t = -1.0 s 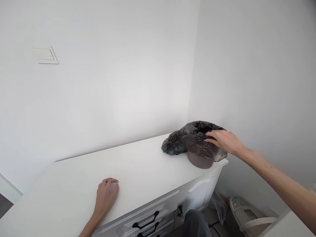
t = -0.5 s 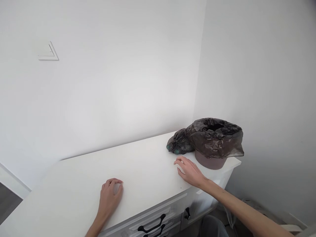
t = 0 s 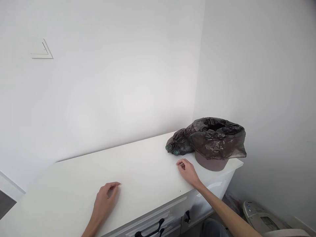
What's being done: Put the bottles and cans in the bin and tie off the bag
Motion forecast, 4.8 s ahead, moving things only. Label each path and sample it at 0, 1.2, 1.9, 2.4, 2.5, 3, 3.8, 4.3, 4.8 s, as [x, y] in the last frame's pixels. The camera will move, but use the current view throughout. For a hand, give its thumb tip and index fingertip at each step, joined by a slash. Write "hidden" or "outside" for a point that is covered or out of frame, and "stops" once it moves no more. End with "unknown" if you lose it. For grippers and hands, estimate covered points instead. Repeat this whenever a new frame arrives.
loose black plastic bag: [178, 143] [172, 143] [137, 170] [139, 177] [138, 180] [130, 192] [138, 189] [137, 193] [139, 191]
left hand: [117, 186]/[120, 186] [116, 188]/[119, 189] [135, 184]/[134, 173] [114, 172]/[119, 172] [117, 175]/[120, 174] [95, 196]/[91, 190] [133, 216]/[136, 216] [128, 206]/[126, 212] [138, 210]/[143, 205]
right hand: [180, 166]/[178, 165] [169, 155]/[168, 152] [145, 188]/[144, 181] [161, 183]/[161, 170] [157, 183]/[157, 165] [168, 211]/[161, 216] [146, 216]/[135, 210] [163, 199]/[149, 183] [157, 198]/[151, 194]

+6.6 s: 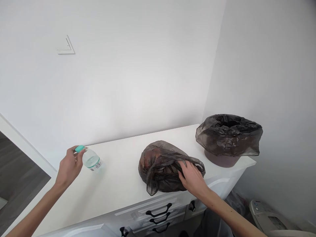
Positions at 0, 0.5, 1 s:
left hand: [85, 150]/[80, 148] [94, 144]/[83, 146] [95, 158]/[78, 151]
right hand: [181, 170]/[178, 162] [181, 164]/[186, 162] [187, 160]/[189, 164]

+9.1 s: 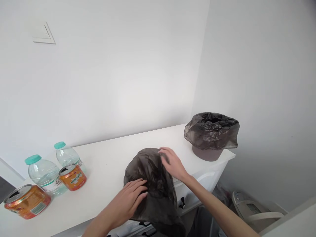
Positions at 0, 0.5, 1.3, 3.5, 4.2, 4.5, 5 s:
loose black plastic bag: [152, 188] [136, 195] [132, 189] [128, 185] [137, 180] [135, 179] [133, 176]
left hand: [142, 194]/[147, 187] [139, 187]/[138, 172] [128, 181]/[131, 169] [103, 163]/[100, 163] [93, 226]/[118, 206] [102, 177]/[104, 182] [148, 171]/[148, 159]
right hand: [163, 157]/[159, 154] [155, 160]/[154, 157] [153, 174]/[151, 163] [172, 188]/[164, 172] [175, 186]/[167, 176] [171, 171]/[170, 174] [160, 169]/[157, 160]

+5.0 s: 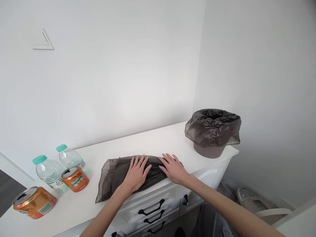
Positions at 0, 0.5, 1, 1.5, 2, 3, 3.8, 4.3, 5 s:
loose black plastic bag: [136, 175] [137, 178] [126, 192] [127, 186] [129, 186] [130, 193] [156, 165] [166, 145] [176, 136]
left hand: [149, 170]/[149, 158] [132, 186]/[137, 175] [115, 218]/[125, 211] [120, 207]/[131, 196] [124, 190]/[128, 172] [110, 182]/[114, 174] [111, 182]/[115, 180] [112, 183]/[116, 181] [117, 185]/[120, 179]
right hand: [161, 167]/[159, 159] [166, 175]/[164, 166] [126, 172]/[129, 154] [150, 208]/[137, 183] [141, 178]/[136, 167] [140, 187]/[139, 183] [163, 169]/[165, 157] [159, 154]/[162, 148] [172, 139]/[176, 133]

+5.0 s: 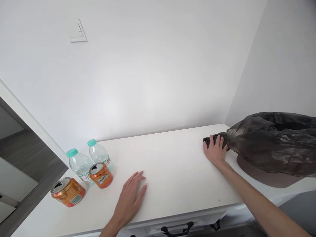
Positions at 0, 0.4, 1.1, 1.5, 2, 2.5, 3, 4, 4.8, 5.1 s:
left hand: [145, 187]/[147, 180] [146, 191]/[147, 177] [145, 191]/[145, 175] [145, 190]/[145, 175] [145, 190]/[145, 176] [144, 190]/[145, 175] [144, 190]/[145, 175] [144, 189]/[146, 175] [90, 204]/[87, 189] [101, 191]/[96, 174]
right hand: [206, 142]/[212, 136] [200, 157]/[204, 148] [201, 171]/[204, 159] unknown

